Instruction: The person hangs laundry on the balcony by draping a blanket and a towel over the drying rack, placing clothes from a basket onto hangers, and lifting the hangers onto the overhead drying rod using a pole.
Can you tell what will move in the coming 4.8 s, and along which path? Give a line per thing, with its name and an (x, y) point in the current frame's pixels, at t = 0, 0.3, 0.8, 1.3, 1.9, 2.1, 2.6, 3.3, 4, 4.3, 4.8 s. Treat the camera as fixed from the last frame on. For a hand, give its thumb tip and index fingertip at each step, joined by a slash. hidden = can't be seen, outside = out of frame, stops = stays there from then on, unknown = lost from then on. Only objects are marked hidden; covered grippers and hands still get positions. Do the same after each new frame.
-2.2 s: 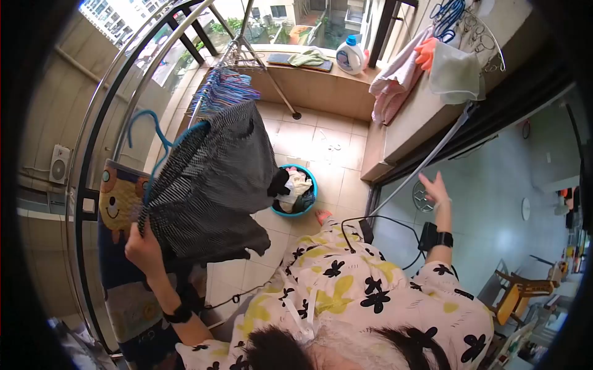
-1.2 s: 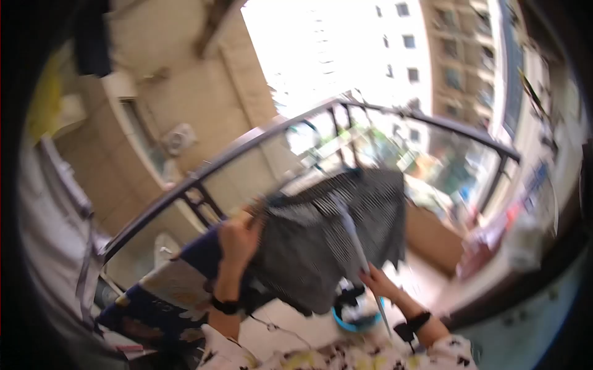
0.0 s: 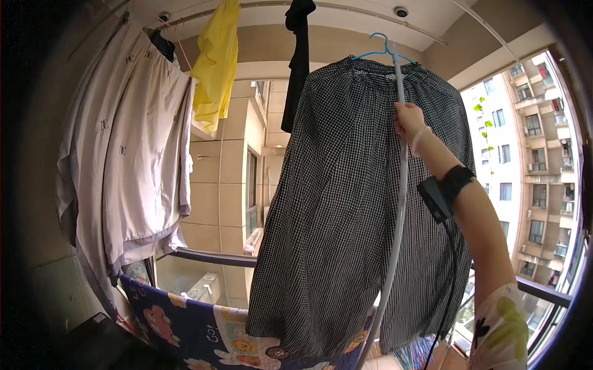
black and white checked pants: (361, 203) (372, 166) (387, 88) (377, 104) (341, 148) (341, 148) (341, 148) hidden hidden hidden hidden
blue plastic hanger: (386, 52) (374, 36) (348, 9) (346, 18) hidden hidden hidden hidden hidden hidden hidden
gray clothes pole: (401, 199) (394, 171) (377, 124) (364, 104) (366, 191) (366, 208) (480, 334) hidden hidden hidden hidden

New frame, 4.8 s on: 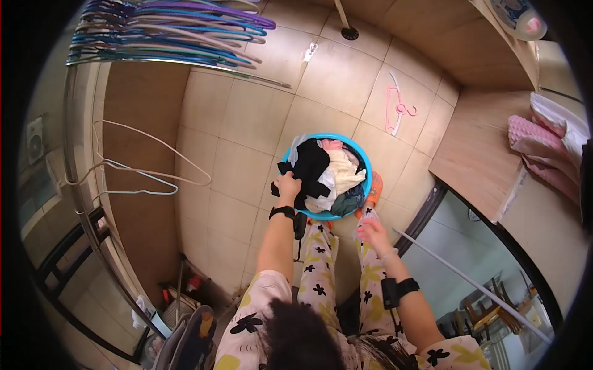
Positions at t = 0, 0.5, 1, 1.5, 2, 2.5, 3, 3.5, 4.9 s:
black shirt: (306, 168) (366, 273) (348, 299) outside (257, 337) (271, 347) (262, 329) (234, 337) hidden
beige wire hanger: (139, 155) (139, 155) (139, 155) (139, 155) (139, 155) (139, 155) (113, 142) (381, 347) hidden
left hand: (299, 181)/(292, 174) outside unknown
right hand: (367, 223)/(364, 220) (387, 310)/(364, 297) unknown

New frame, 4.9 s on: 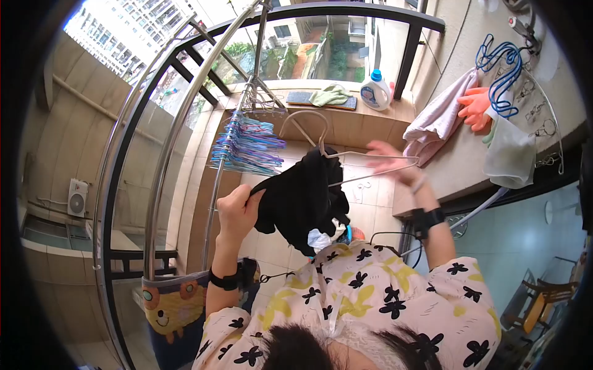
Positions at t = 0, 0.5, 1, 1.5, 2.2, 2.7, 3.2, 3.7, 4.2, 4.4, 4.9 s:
gray clothes pole: (468, 217) (468, 217) (468, 217) (468, 217) (468, 217) (468, 217) (449, 230) (343, 292) outside hidden hidden
black shirt: (301, 199) (286, 203) (307, 181) (317, 181) (334, 197) (345, 269) (304, 309) outside outside hidden hidden
beige wire hanger: (338, 159) (303, 170) (300, 169) (307, 152) (318, 173) (303, 230) (274, 246) (191, 278) hidden hidden hidden
left hand: (261, 190)/(247, 201) (243, 205)/(234, 216) (243, 208)/(235, 218) (261, 200)/(252, 211) (279, 245)/(273, 247) (286, 285)/(284, 290) (258, 321)/(255, 325) (205, 369)/outside unknown
right hand: (379, 168)/(373, 146) (317, 204)/(322, 209) (365, 139)/(363, 137) (368, 161)/(370, 158) (326, 146)/(327, 155) (382, 213)/(381, 195) (447, 221)/(447, 224) (353, 306)/(353, 300) (220, 366)/(229, 358) unknown

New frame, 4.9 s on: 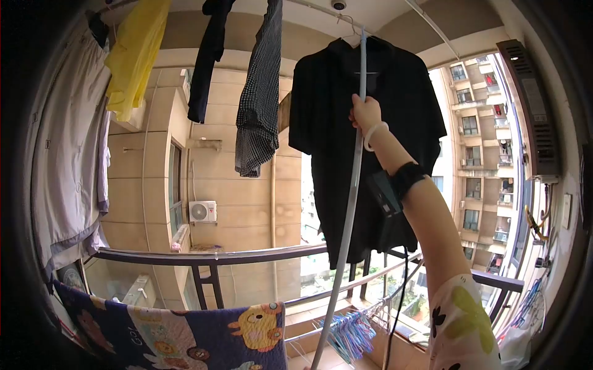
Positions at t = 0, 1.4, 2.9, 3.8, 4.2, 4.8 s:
gray clothes pole: (353, 190) (306, 160) outside outside stops
black shirt: (363, 143) (299, 74) hidden hidden hidden hidden
left hand: outside (300, 282)/(292, 271) outside outside outside outside
right hand: (351, 95)/(354, 103) (322, 261)/(317, 265) unknown

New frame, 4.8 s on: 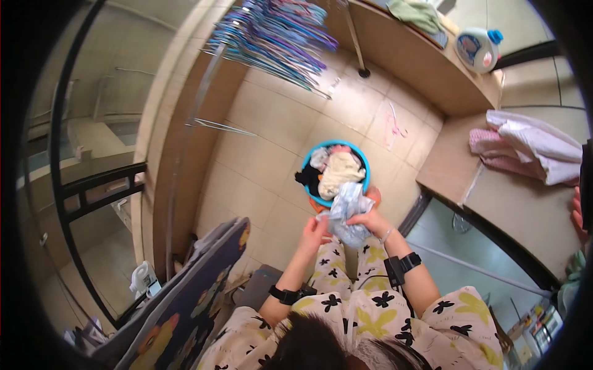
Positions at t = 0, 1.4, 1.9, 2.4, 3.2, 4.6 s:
light blue camisole: (348, 213) (285, 304) hidden outside outside hidden
light blue wire hanger: (224, 128) (407, 217) outside (402, 347) (471, 367) hidden
left hand: (319, 216)/(325, 220) (251, 330)/(254, 318) unknown
right hand: (349, 221)/(344, 207) (504, 327)/(496, 331) unknown

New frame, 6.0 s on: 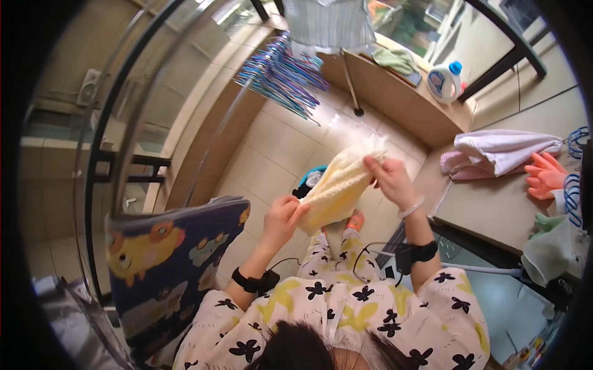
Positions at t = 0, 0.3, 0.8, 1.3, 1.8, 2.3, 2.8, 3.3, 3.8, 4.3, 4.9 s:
pale yellow towel: (339, 188) (321, 137) (229, 133) (141, 75) (224, 136) (217, 134) (201, 100) (199, 108) stops
small pink garment: (333, 182) (333, 182) (333, 182) (333, 182) (333, 182) (333, 182) (333, 182) (333, 182) (333, 182) (331, 175) (342, 193)
left hand: (304, 209)/(301, 207) (244, 228)/(249, 227) (58, 266)/(67, 253) unknown
right hand: (366, 162)/(364, 171) (404, 92)/(354, 91) unknown

